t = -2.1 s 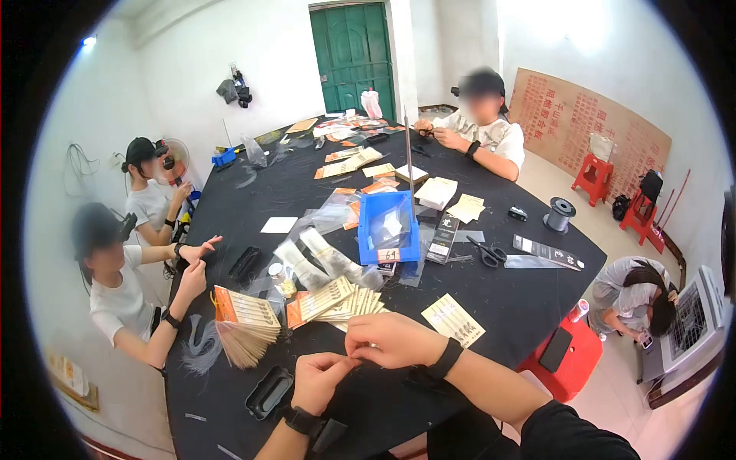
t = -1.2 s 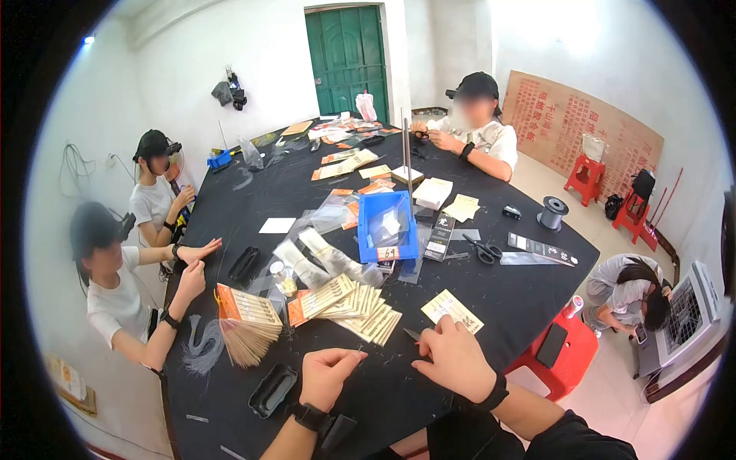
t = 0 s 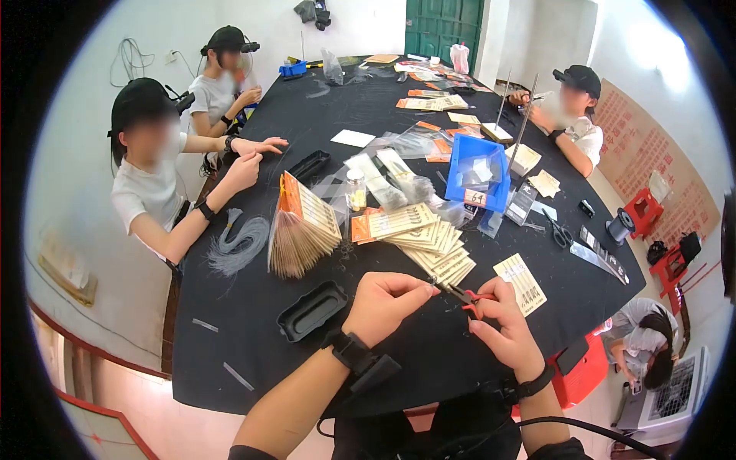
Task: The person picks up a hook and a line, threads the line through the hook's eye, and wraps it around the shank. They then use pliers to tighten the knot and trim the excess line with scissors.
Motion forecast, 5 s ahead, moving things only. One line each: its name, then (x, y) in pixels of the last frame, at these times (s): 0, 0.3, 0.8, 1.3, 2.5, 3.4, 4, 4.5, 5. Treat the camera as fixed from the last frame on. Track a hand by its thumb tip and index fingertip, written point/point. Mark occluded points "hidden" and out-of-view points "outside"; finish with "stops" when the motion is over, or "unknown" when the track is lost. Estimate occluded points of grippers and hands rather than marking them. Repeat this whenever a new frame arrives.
red-handled pliers: (465, 298) (462, 304) (461, 304) (462, 304) (460, 303) (463, 312) stops
left hand: (429, 289)/(434, 290) (433, 297)/(436, 297) stops
right hand: (470, 328)/(480, 325) (466, 332)/(478, 328) (468, 331)/(479, 327) (468, 330)/(478, 327) (468, 327)/(478, 326) (478, 324)/(489, 342) (482, 315)/(508, 332) (485, 307)/(511, 328) (485, 304)/(510, 326)

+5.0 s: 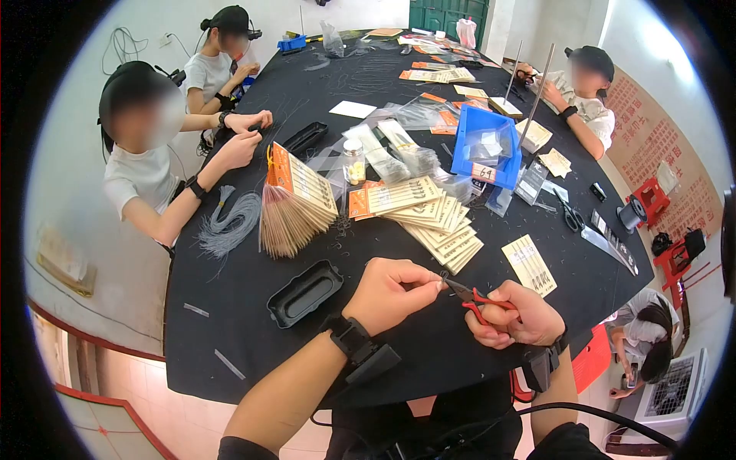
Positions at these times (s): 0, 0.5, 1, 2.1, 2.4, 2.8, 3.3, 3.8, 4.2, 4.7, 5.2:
red-handled pliers: (474, 298) (498, 266) (499, 267) (480, 291) (471, 294) (495, 276) (493, 283) (495, 289) (494, 289) (504, 286) (490, 273)
small fishing hooks with line: (444, 278) (439, 271) (449, 281) (457, 311) (457, 312) (460, 302) (467, 311) (467, 313) (467, 314) (470, 313) (446, 272)
left hand: (437, 286)/(439, 286) (432, 278)/(435, 277) (440, 287)/(447, 290) (453, 316)/(453, 319) (453, 315)/(452, 318) (452, 307)/(455, 310) (457, 312)/(462, 319) (462, 313)/(464, 322) (461, 315)/(463, 322) (460, 313)/(465, 319) (438, 282)/(443, 284)
right hand: (495, 291)/(521, 316) (504, 282)/(500, 317) (482, 300)/(480, 297) (467, 315)/(476, 303) (466, 312)/(482, 302) (471, 307)/(485, 293) (472, 318)/(473, 301) (473, 319)/(479, 305) (473, 319)/(476, 304) (478, 317)/(480, 300) (478, 295)/(476, 296)

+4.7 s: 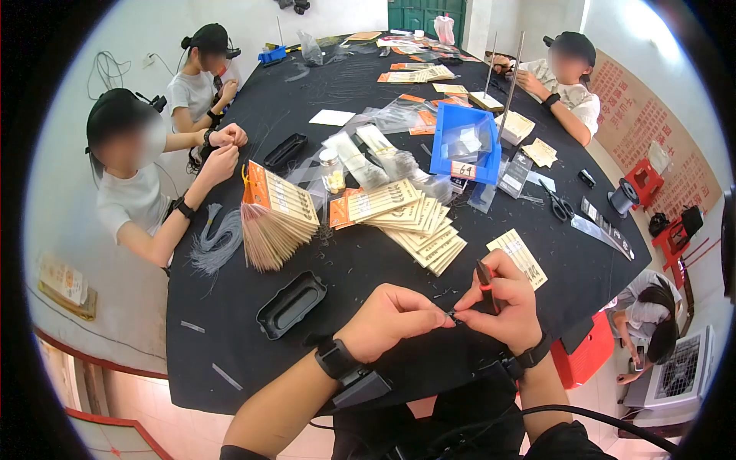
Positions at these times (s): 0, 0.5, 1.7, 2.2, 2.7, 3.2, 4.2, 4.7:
red-handled pliers: (485, 285) (470, 273) (482, 275) (482, 260) (468, 284) (472, 280) (460, 284) (453, 289)
small fishing hooks with line: (452, 315) (424, 275) (450, 309) (441, 300) (447, 311) (450, 315) (419, 274) (423, 278)
left hand: (441, 315)/(448, 321) (417, 286)/(423, 288) (447, 317)/(455, 327) (437, 307)/(446, 315) (441, 318)/(453, 327) (448, 318)/(455, 329) (416, 282)/(425, 288) (416, 286)/(425, 289)
right hand: (461, 319)/(462, 301) (459, 296)/(458, 297) (455, 313)/(457, 304) (464, 297)/(467, 299) (455, 316)/(451, 301) (459, 319)/(454, 304) (458, 310)/(467, 304) (451, 318)/(457, 307)

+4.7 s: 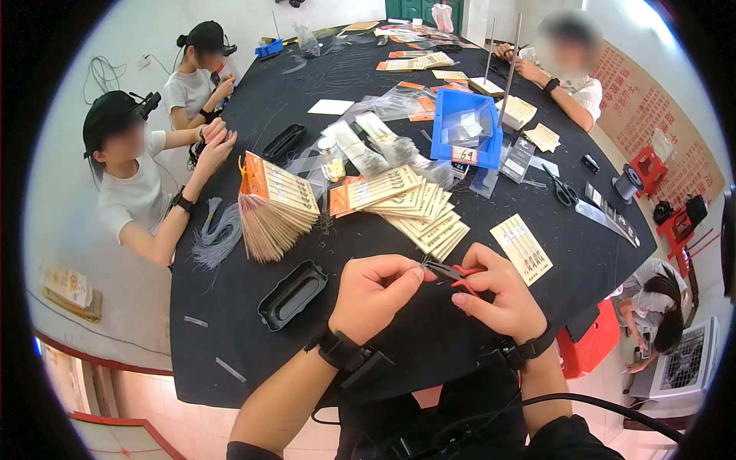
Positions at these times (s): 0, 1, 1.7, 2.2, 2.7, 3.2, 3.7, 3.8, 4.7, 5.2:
red-handled pliers: (455, 275) (475, 276) (467, 277) (486, 248) (456, 269) (450, 272) (450, 273) (450, 273) (458, 287) (468, 305)
small fishing hooks with line: (424, 264) (443, 296) (444, 303) (433, 276) (416, 256) (420, 260) (421, 261) (422, 261) (429, 270) (438, 287)
left hand: (418, 273)/(427, 276) (436, 303)/(444, 311) (438, 309)/(444, 318) (425, 282)/(432, 291) (412, 266)/(421, 270) (413, 269)/(422, 275) (414, 272)/(424, 274) (414, 271)/(424, 274) (420, 280)/(428, 281) (427, 297)/(434, 298)
right hand: (454, 305)/(461, 294) (455, 300)/(462, 287) (455, 301)/(472, 294) (470, 278)/(470, 279) (455, 298)/(464, 291) (454, 302)/(463, 293) (454, 302)/(464, 294) (454, 301)/(465, 295) (465, 306)/(476, 314) (487, 296)/(522, 324)

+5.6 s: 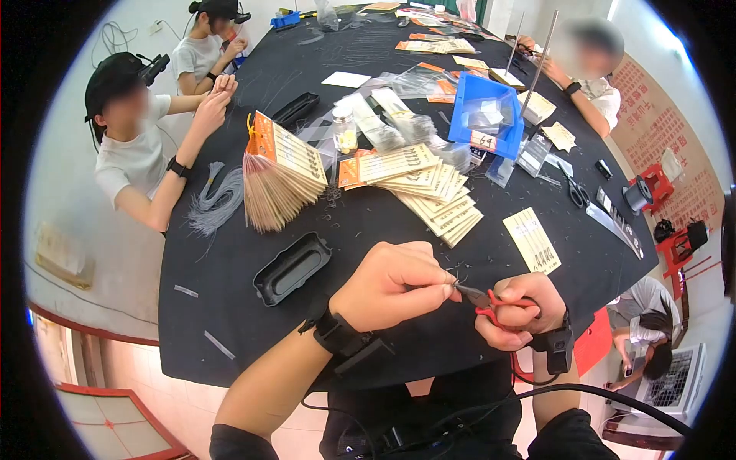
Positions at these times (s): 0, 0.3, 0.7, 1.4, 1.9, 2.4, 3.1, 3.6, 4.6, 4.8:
red-handled pliers: (486, 301) (482, 286) (512, 231) (489, 251) (500, 267) (500, 267) hidden hidden hidden hidden
small fishing hooks with line: (455, 283) (448, 263) (450, 264) (448, 264) (418, 225) (424, 236) (426, 247) (429, 261) (422, 253) (424, 255)
left hand: (445, 290)/(453, 292) (438, 274)/(444, 277) (441, 272)/(444, 282) (441, 266)/(447, 281) (407, 231)/(419, 248) (416, 239)/(426, 252) (418, 253)/(425, 264) (418, 264)/(426, 274) (416, 255)/(425, 270) (419, 257)/(427, 271)
right hand: (508, 287)/(541, 312) (508, 283)/(535, 316) (506, 249)/(507, 277) (492, 276)/(510, 264) (427, 229)/(423, 220) (435, 237)/(438, 228) (443, 245)/(442, 238) (440, 258)/(447, 251) (442, 248)/(441, 240) (439, 254)/(439, 247)

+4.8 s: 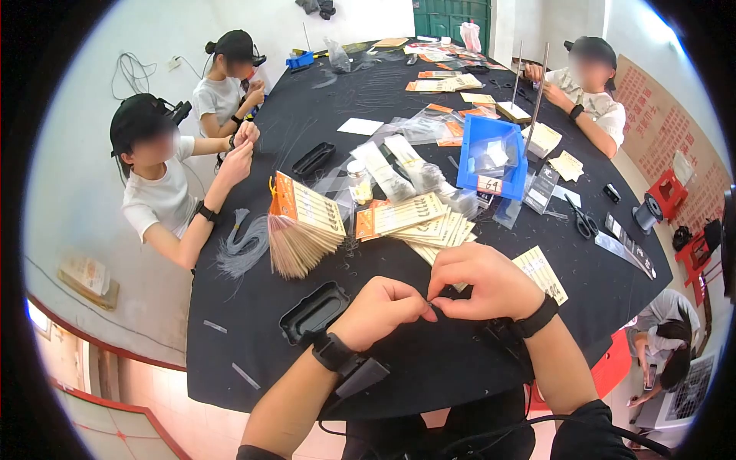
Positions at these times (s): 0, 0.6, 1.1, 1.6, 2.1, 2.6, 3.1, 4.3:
small fishing hooks with line: (430, 302) (430, 305) (431, 309) (433, 315) (432, 311) (432, 314) (433, 315) (429, 286)
left hand: (426, 304)/(434, 316) (425, 308)/(433, 319) (427, 310)/(434, 321) (427, 314)/(432, 325) (428, 316)/(433, 327) (429, 315)/(434, 326) (430, 316)/(436, 328) (420, 291)/(431, 297)
right hand: (443, 302)/(443, 296) (445, 306)/(444, 300) (443, 309)/(446, 304) (441, 312)/(448, 306) (447, 311)/(450, 303) (445, 313)/(446, 306) (445, 312)/(448, 305) (444, 289)/(442, 277)

